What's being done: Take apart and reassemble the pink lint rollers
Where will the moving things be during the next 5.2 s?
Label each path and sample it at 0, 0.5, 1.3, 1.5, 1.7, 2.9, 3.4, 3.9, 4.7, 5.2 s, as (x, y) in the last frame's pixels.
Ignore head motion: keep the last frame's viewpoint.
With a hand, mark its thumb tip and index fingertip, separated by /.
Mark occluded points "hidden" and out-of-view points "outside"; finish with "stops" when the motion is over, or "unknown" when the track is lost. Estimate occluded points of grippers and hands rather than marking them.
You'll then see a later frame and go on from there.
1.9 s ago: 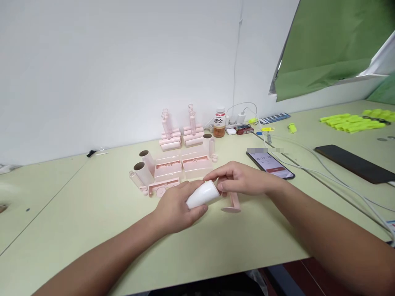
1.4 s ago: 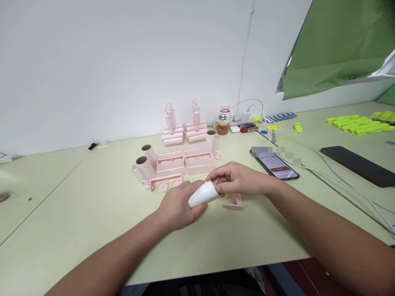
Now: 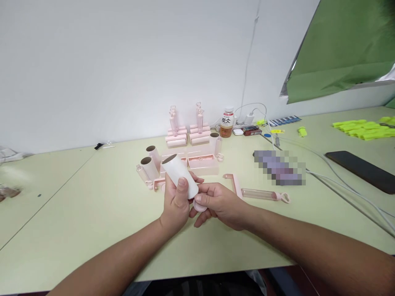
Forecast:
white lint roll: (180, 176) (182, 178) (162, 173) (162, 173) (165, 174) (228, 156) (226, 158) stops
pink round end cap: (200, 204) (197, 203) (201, 188) (200, 189) (199, 189) hidden (196, 185) stops
pink round end cap: hidden (206, 207) (212, 192) hidden hidden (208, 183) stops
pink roller frame: (236, 185) (236, 185) (236, 185) (236, 185) (236, 185) (236, 185) (236, 185) (235, 193) (189, 191) (194, 208)
clear pink roller handle: (259, 194) (259, 194) (259, 194) (259, 194) (259, 194) (259, 194) (259, 194) (246, 192) (204, 188) (215, 205)
left hand: (183, 176)/(191, 176) (187, 179)/(190, 176) (167, 173)/(172, 169) (168, 174)/(171, 169) (172, 176)/(175, 171) (229, 213)/(218, 190) (231, 205)/(219, 191) (232, 213)/(218, 195) (205, 177)/(201, 180) (214, 187)/(211, 186)
right hand: (192, 198)/(188, 202) (194, 198)/(193, 199) (210, 183)/(204, 184) (209, 190)/(202, 191) (208, 197)/(204, 199) (227, 152)/(230, 146) (231, 157)/(237, 153) (245, 199)/(252, 194) (206, 193)/(214, 190) (220, 203)/(214, 198)

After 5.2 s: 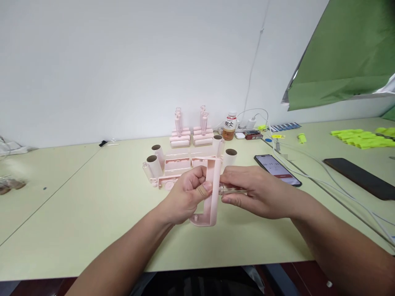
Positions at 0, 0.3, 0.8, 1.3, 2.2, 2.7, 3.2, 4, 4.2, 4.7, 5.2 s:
pink roller frame: (211, 192) (219, 201) (217, 207) (192, 173) (205, 162) (205, 164) (212, 182) (210, 179) stops
clear pink roller handle: (230, 191) (241, 196) (236, 198) (208, 208) (206, 213) (206, 210) (206, 217) (208, 204) (210, 200) (207, 181) (210, 201)
pink handle hanging loop: hidden hidden hidden hidden hidden hidden hidden hidden hidden (220, 186) (226, 196)
left hand: (219, 183)/(216, 183) (227, 194)/(228, 188) (225, 203)/(225, 194) (197, 168)/(195, 172) (198, 164)/(195, 169) (200, 166)/(197, 169) (203, 185)/(207, 180) (199, 177)/(199, 175) (198, 177)/(201, 179) (190, 176)/(187, 182) (216, 210)/(207, 207)
right hand: (224, 199)/(218, 195) (233, 207)/(224, 202) (230, 208)/(235, 205) (208, 216)/(211, 212) (203, 222)/(204, 210) (203, 220)/(206, 209) (201, 225)/(202, 213) (204, 214)/(206, 205) (206, 210)/(209, 204) (211, 197)/(220, 199) (211, 200)/(226, 213)

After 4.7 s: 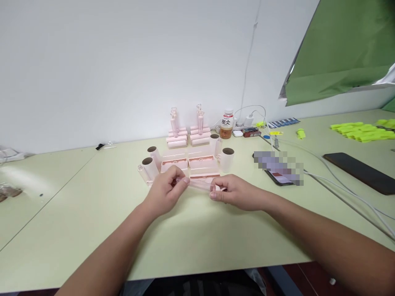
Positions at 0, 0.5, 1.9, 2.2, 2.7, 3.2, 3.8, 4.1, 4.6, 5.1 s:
clear pink roller handle: (200, 185) (202, 207) (199, 173) (199, 172) (214, 178) (226, 164) (223, 165) stops
pink handle hanging loop: (217, 188) (222, 199) (230, 170) stops
left hand: (186, 178)/(183, 184) (214, 213)/(204, 209) (199, 184)/(184, 192) (199, 183)/(185, 193) (206, 192)/(197, 200) (199, 188)/(193, 197) (200, 190)/(194, 199) (201, 191)/(194, 199) (209, 221)/(204, 218) (214, 202)/(214, 207)
right hand: (208, 199)/(218, 200) (208, 203)/(224, 215) (260, 152)/(256, 138) (262, 150)/(260, 133) (220, 175)/(221, 170) (224, 165)/(230, 166) (225, 172)/(232, 175) (227, 176)/(236, 180) (234, 194)/(241, 193) (242, 260)/(241, 250)

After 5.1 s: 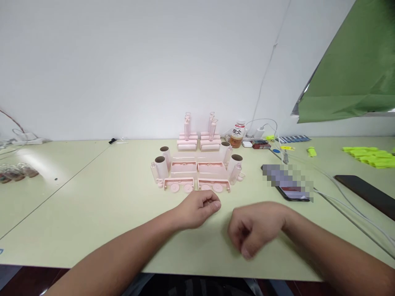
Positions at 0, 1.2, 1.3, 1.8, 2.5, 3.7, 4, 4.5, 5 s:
white lint roll: (234, 165) (234, 165) (234, 165) (234, 165) (234, 165) (234, 166) (237, 163) (262, 143) (229, 178)
pink round end cap: (217, 187) (217, 187) (217, 187) (217, 187) (217, 187) (217, 189) (219, 195) (222, 205) (201, 175)
left hand: (223, 207)/(221, 212) (225, 195)/(237, 217) (221, 190)/(225, 214) (219, 191)/(228, 215) (232, 206)/(248, 222) (217, 203)/(217, 189) (218, 206)/(216, 201) (218, 208)/(218, 211) (199, 168)/(204, 167)
right hand: (248, 266)/(247, 258) outside/(204, 267) outside/(205, 264) (243, 293)/(204, 258) outside/(201, 266) (244, 163)/(234, 158) (243, 162)/(244, 165) (274, 144)/(277, 149) (242, 167)/(244, 179)

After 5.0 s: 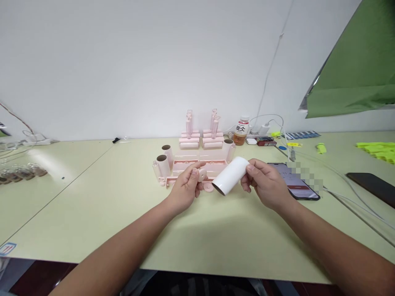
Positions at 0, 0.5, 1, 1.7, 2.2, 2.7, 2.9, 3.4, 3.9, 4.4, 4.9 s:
white lint roll: (231, 176) (229, 171) (224, 172) (223, 171) (218, 174) (214, 183) (212, 188) (198, 171) (201, 171) (209, 180) (215, 189)
pink round end cap: (209, 187) (209, 187) (209, 187) (209, 187) (209, 187) (208, 188) (208, 188) (208, 188) (210, 191) (227, 187) (231, 179)
pink round end cap: (202, 173) (203, 175) (202, 175) (202, 173) (198, 172) (196, 183) (199, 194) hidden hidden hidden hidden
left hand: (200, 167)/(205, 166) (202, 173)/(196, 179) (201, 176)/(198, 166) (204, 178)/(203, 164) (199, 174)/(200, 163) (202, 193)/(207, 175) (209, 206)/(220, 184) (193, 180)/(196, 158) (207, 186)/(208, 170) (209, 200)/(209, 181) (211, 208)/(214, 190)
right hand: (245, 165)/(247, 177) (245, 166)/(245, 176) (241, 171)/(241, 179) (239, 173)/(239, 180) (232, 185)/(229, 191) (230, 188)/(222, 191) (227, 188)/(220, 193) (214, 205)/(205, 194) (213, 205)/(211, 200) (223, 191)/(223, 190) (233, 184)/(242, 189)

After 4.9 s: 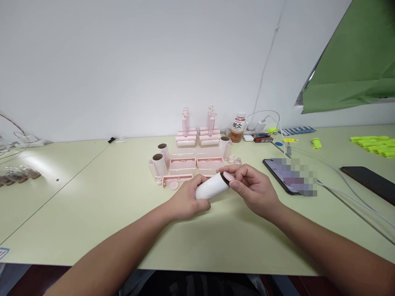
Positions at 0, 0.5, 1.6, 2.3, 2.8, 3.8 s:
white lint roll: (212, 187) (213, 189) (208, 187) (194, 175) (191, 173) (201, 183)
pink roller frame: (214, 180) (214, 180) (214, 180) (214, 180) (214, 180) (217, 205)
left hand: (208, 206)/(211, 188) (210, 208)/(213, 189) (214, 209)/(209, 166) (198, 186)/(193, 157) (196, 183)/(190, 154) (204, 182)/(201, 164)
right hand: (230, 181)/(239, 186) (227, 187)/(237, 190) (221, 196)/(213, 171) (238, 161)/(240, 156) (235, 189)/(227, 187) (221, 189)/(226, 194)

